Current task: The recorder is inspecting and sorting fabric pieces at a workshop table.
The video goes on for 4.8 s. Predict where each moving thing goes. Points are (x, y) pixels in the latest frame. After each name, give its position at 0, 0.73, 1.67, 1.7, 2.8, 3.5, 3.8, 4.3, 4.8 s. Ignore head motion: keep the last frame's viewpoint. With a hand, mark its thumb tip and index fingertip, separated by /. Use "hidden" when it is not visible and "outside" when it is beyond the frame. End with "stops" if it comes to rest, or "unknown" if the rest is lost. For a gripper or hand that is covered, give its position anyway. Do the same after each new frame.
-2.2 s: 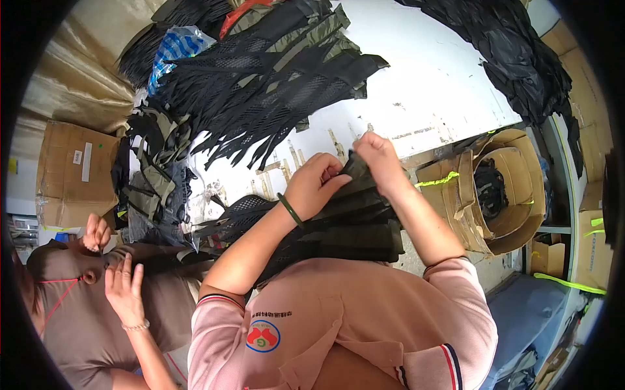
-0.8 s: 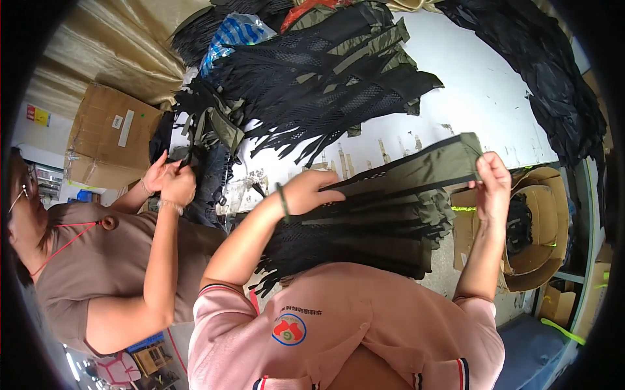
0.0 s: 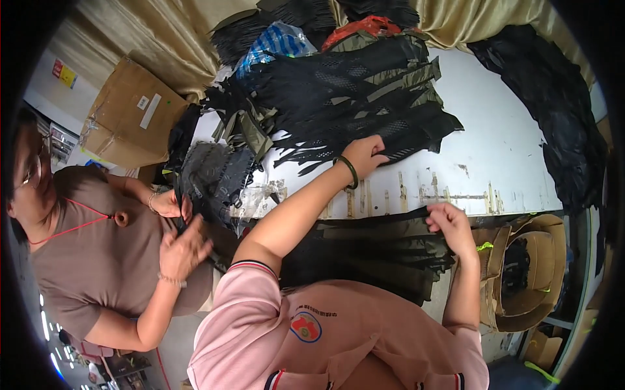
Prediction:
olive and black mesh fabric piece: (395, 144) (392, 205) (390, 222) (388, 222) (388, 229) (385, 230) (380, 229) (384, 232) (365, 224)
left hand: (385, 160)/(380, 154) (399, 176)/(409, 174) (407, 206)/(405, 202) (406, 207)/(404, 203) (405, 217)/(405, 212) (403, 212)/(408, 210) (408, 206)/(406, 212) (409, 219)/(405, 221) (329, 249)/(325, 228)
right hand: (432, 213)/(429, 211) (408, 195)/(406, 178) (420, 207)/(421, 195) (419, 209)/(418, 197) (439, 199)/(432, 203) (422, 215)/(428, 210) (418, 215)/(422, 216) (417, 218)/(421, 219) (447, 227)/(453, 228)

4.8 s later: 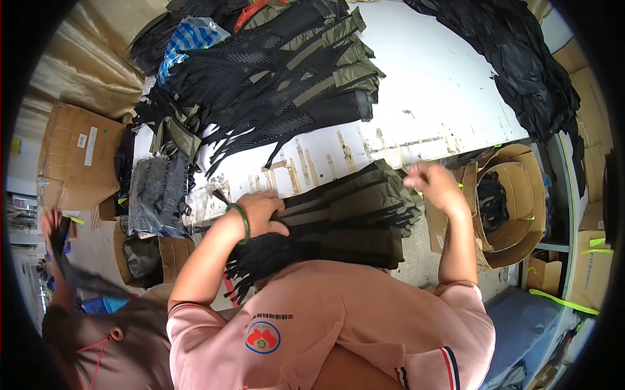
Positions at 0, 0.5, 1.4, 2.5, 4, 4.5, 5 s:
olive and black mesh fabric piece: (311, 117) (308, 117) (317, 185) (312, 181) (356, 159) (334, 196) (334, 196)
left hand: (287, 232)/(279, 211) (326, 154)/(326, 127) (343, 163)/(335, 161) (321, 148)/(327, 143) (246, 192)/(237, 192) (335, 251)/(337, 203) (332, 215)/(336, 198)
right hand: (408, 182)/(416, 181) (355, 117)/(366, 127) (354, 154)/(349, 140) (353, 151)/(344, 157) (464, 108)/(459, 111) (373, 99)/(382, 98) (372, 77)/(381, 78)

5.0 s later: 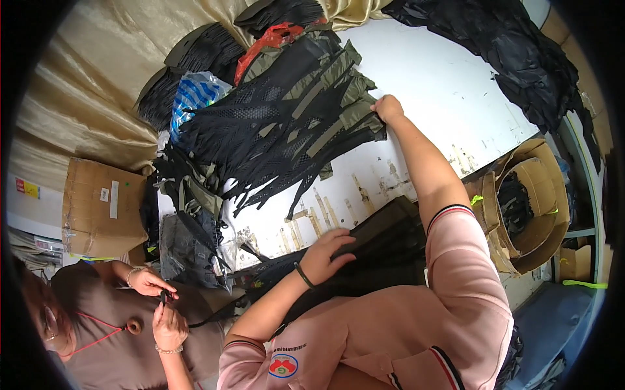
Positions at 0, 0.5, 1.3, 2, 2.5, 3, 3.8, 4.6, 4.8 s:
olive and black mesh fabric piece: (327, 139) (324, 147) (330, 218) (344, 229) (333, 241) (334, 235) (339, 238) (344, 238) hidden
olive and black mesh fabric piece: hidden hidden (315, 155) (315, 155) (315, 155) (315, 155) (315, 155) (342, 201) (345, 210)
left hand: (352, 258)/(353, 242) (313, 165)/(303, 150) (358, 188)/(351, 187) (362, 217)/(347, 216) (347, 207)/(351, 202) (359, 198)/(360, 207) (326, 259)/(324, 234) (360, 182)/(354, 179) (362, 185)/(355, 185)
right hand: (372, 109)/(380, 107) (377, 123)/(384, 119) (365, 191)/(367, 174) (369, 183)/(378, 193) (367, 225)/(358, 221) (379, 194)/(379, 182) (384, 147)/(395, 138) (378, 180)/(382, 171) (371, 188)/(371, 173)

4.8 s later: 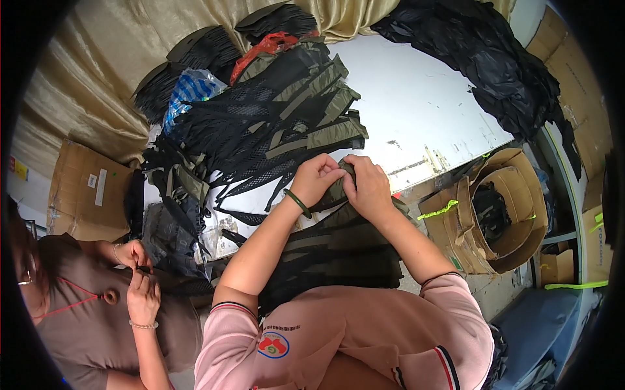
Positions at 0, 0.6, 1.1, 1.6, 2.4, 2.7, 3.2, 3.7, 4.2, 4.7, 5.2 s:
olive and black mesh fabric piece: (327, 195) (327, 217) (325, 213) (321, 211) (336, 205) (327, 223) (330, 219) hidden hidden hidden hidden
olive and black mesh fabric piece: (309, 141) (309, 141) (309, 141) (309, 141) (309, 141) (309, 142) (309, 153) (325, 208) (313, 205) hidden hidden
olive and black mesh fabric piece: hidden hidden hidden hidden hidden hidden hidden (282, 149) (279, 141) (308, 171) (308, 195)
left hand: (344, 174)/(337, 174) (349, 209)/(337, 208) (333, 199)/(334, 192) (335, 194)/(341, 185) (282, 241)/(279, 236) (314, 239)/(313, 224) (330, 243)/(337, 222) (307, 213)/(296, 209) (282, 151)/(275, 128) (297, 187)/(298, 174) (329, 180)/(331, 169)
right hand: (352, 176)/(352, 161) (345, 179)/(351, 179) (351, 180)/(348, 185) (347, 192)/(351, 191) (412, 178)/(414, 182) (360, 133)/(372, 127) (361, 143)/(364, 142) (376, 201)/(388, 199) (334, 196)/(337, 185) (352, 148)/(329, 160) (330, 177)/(328, 171)

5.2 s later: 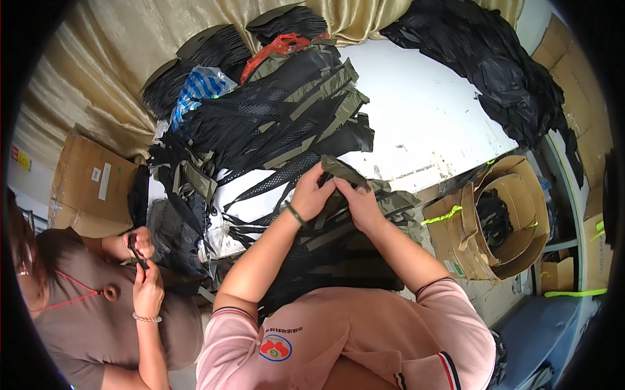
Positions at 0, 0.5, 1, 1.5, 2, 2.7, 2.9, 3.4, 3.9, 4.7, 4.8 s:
olive and black mesh fabric piece: (317, 195) (333, 201) (329, 203) (335, 210) (328, 211) (318, 214) (312, 209) (320, 214) (320, 220) (350, 198) (345, 213)
left hand: (338, 181)/(340, 170) (348, 172)/(348, 171) (346, 184)/(334, 184) (345, 195)/(334, 194) (340, 186)/(338, 183) (338, 187)/(342, 176) (327, 173)/(334, 179) (331, 176)/(338, 182) (346, 218)/(352, 201) (303, 221)/(299, 220) (291, 236)/(282, 231)
right hand: (340, 178)/(337, 173) (360, 178)/(357, 159) (352, 172)/(351, 168) (364, 157)/(368, 168) (355, 176)/(351, 184) (357, 189)/(358, 185) (387, 158)/(393, 152) (351, 192)/(356, 181) (403, 136)/(411, 130) (424, 147)/(425, 158) (404, 171)/(408, 178)

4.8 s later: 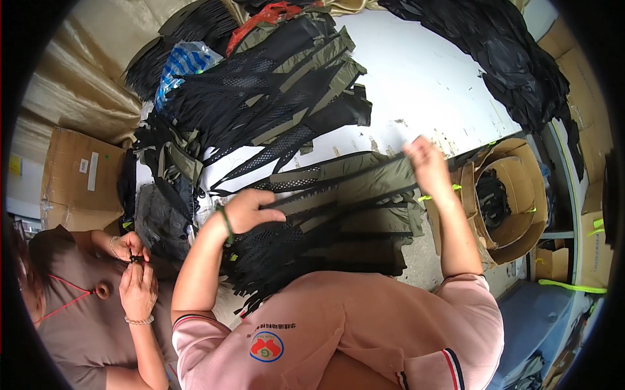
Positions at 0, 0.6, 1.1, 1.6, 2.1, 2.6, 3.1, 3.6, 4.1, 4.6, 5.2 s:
olive and black mesh fabric piece: (312, 127) (311, 131) (306, 146) (319, 176) (318, 189) (323, 192) (323, 195) (316, 193) (314, 196) (315, 189) (322, 179)
left hand: (283, 219)/(273, 213) (331, 193)/(321, 163) (331, 144)/(327, 120) (337, 151)/(330, 152) (346, 171)/(337, 171) (341, 170)/(334, 169) (336, 173)/(330, 168) (327, 167)/(331, 159) (335, 174)/(335, 163) (333, 155)/(337, 160) (328, 192)/(329, 179)
right hand: (407, 149)/(411, 156) (351, 113)/(366, 108) (334, 119)/(351, 121) (344, 147)/(341, 131) (342, 133)/(352, 138) (343, 149)/(349, 162) (346, 163)/(349, 162) (350, 165)/(340, 164) (348, 164)/(350, 164) (354, 161)/(356, 161) (368, 142)/(368, 140)

